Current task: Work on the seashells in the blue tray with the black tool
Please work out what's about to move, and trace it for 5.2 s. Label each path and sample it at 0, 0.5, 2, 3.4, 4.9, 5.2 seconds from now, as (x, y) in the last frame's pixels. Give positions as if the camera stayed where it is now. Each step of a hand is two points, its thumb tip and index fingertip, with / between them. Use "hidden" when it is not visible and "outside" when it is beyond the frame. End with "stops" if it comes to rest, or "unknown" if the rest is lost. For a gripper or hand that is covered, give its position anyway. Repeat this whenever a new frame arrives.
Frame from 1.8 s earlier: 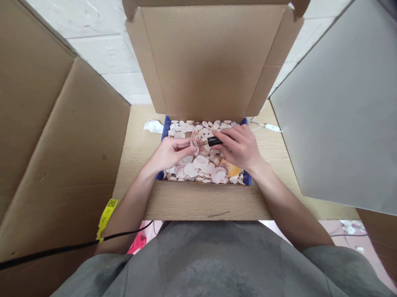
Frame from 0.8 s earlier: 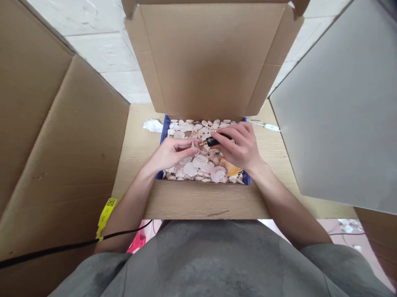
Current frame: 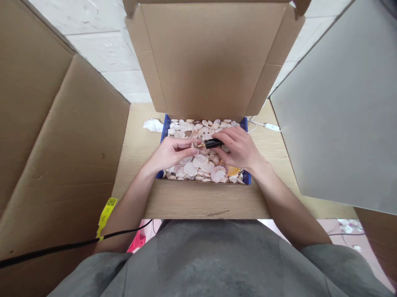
small pinkish-white seashell: (194, 148) (194, 148) (196, 148) (190, 138) (193, 143) (194, 145)
left hand: (198, 152)/(202, 142) (200, 153)/(202, 144) (201, 153)/(203, 144) (195, 142)/(195, 133) (197, 147)/(198, 136) (197, 150)/(199, 138)
right hand: (214, 147)/(213, 139) (215, 148)/(213, 140) (211, 154)/(210, 144) (214, 144)/(217, 133) (220, 140)/(215, 132) (220, 140)/(214, 133)

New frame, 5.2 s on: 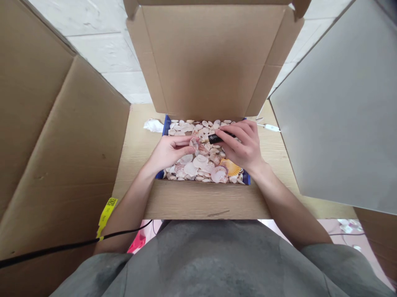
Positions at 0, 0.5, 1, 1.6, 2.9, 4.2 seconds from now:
right hand: (220, 141)/(214, 133) (214, 147)/(214, 136) (218, 144)/(213, 136) (214, 147)/(213, 138) (219, 145)/(212, 138) (218, 145)/(209, 140)

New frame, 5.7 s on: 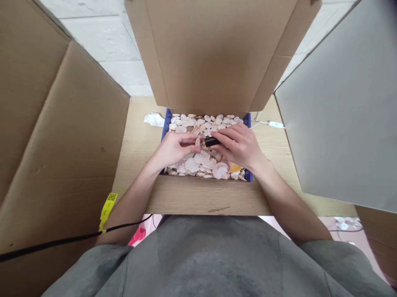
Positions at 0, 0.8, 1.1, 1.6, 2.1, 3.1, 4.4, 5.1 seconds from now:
black rotary tool: (217, 140) (223, 132) (223, 132) (222, 133) (222, 133) (223, 132) (223, 135) (223, 137)
small pinkish-white seashell: (198, 144) (192, 133) (190, 132) (189, 133) (190, 133) (196, 138) stops
left hand: (203, 151)/(204, 139) (196, 137)/(197, 127) (193, 136)/(196, 126) (193, 136)/(196, 127) (194, 137)/(198, 128) (199, 143)/(202, 133) (200, 144)/(203, 137) (200, 145)/(204, 139)
right hand: (213, 147)/(211, 136) (216, 140)/(219, 127) (217, 140)/(219, 127) (216, 141)/(219, 128) (216, 141)/(219, 128) (220, 138)/(216, 127) (218, 139)/(217, 130) (215, 143)/(217, 134)

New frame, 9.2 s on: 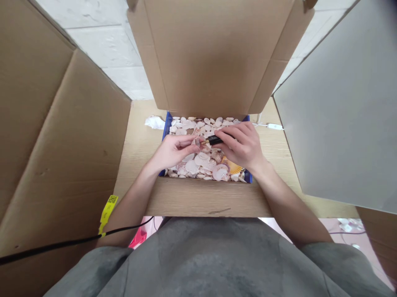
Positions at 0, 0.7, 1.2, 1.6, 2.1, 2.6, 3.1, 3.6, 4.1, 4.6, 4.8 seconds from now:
small pinkish-white seashell: (197, 144) (198, 143) (198, 140) (197, 142) (197, 144) (197, 140) (197, 139) (187, 134) (190, 133) (191, 132) (193, 133)
left hand: (201, 148)/(204, 141) (202, 149)/(205, 140) (199, 147)/(204, 133) (200, 149)/(204, 133) (200, 150)/(202, 137) (198, 143)/(202, 135) (197, 141)/(202, 135) (184, 129)/(193, 129) (190, 136)/(197, 127) (196, 139)/(197, 130) (197, 140)/(199, 132)

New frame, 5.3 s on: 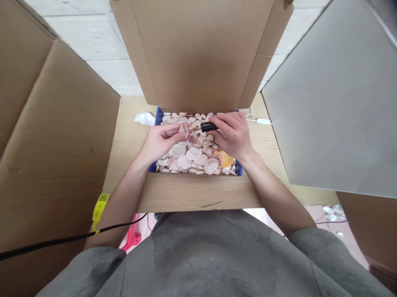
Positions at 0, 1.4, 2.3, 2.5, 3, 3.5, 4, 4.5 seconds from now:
left hand: (189, 135)/(193, 128) (191, 136)/(194, 131) (188, 140)/(194, 134) (187, 140)/(194, 134) (188, 138)/(195, 134) (190, 141)/(194, 137) (189, 143)/(192, 136) (189, 143)/(192, 134)

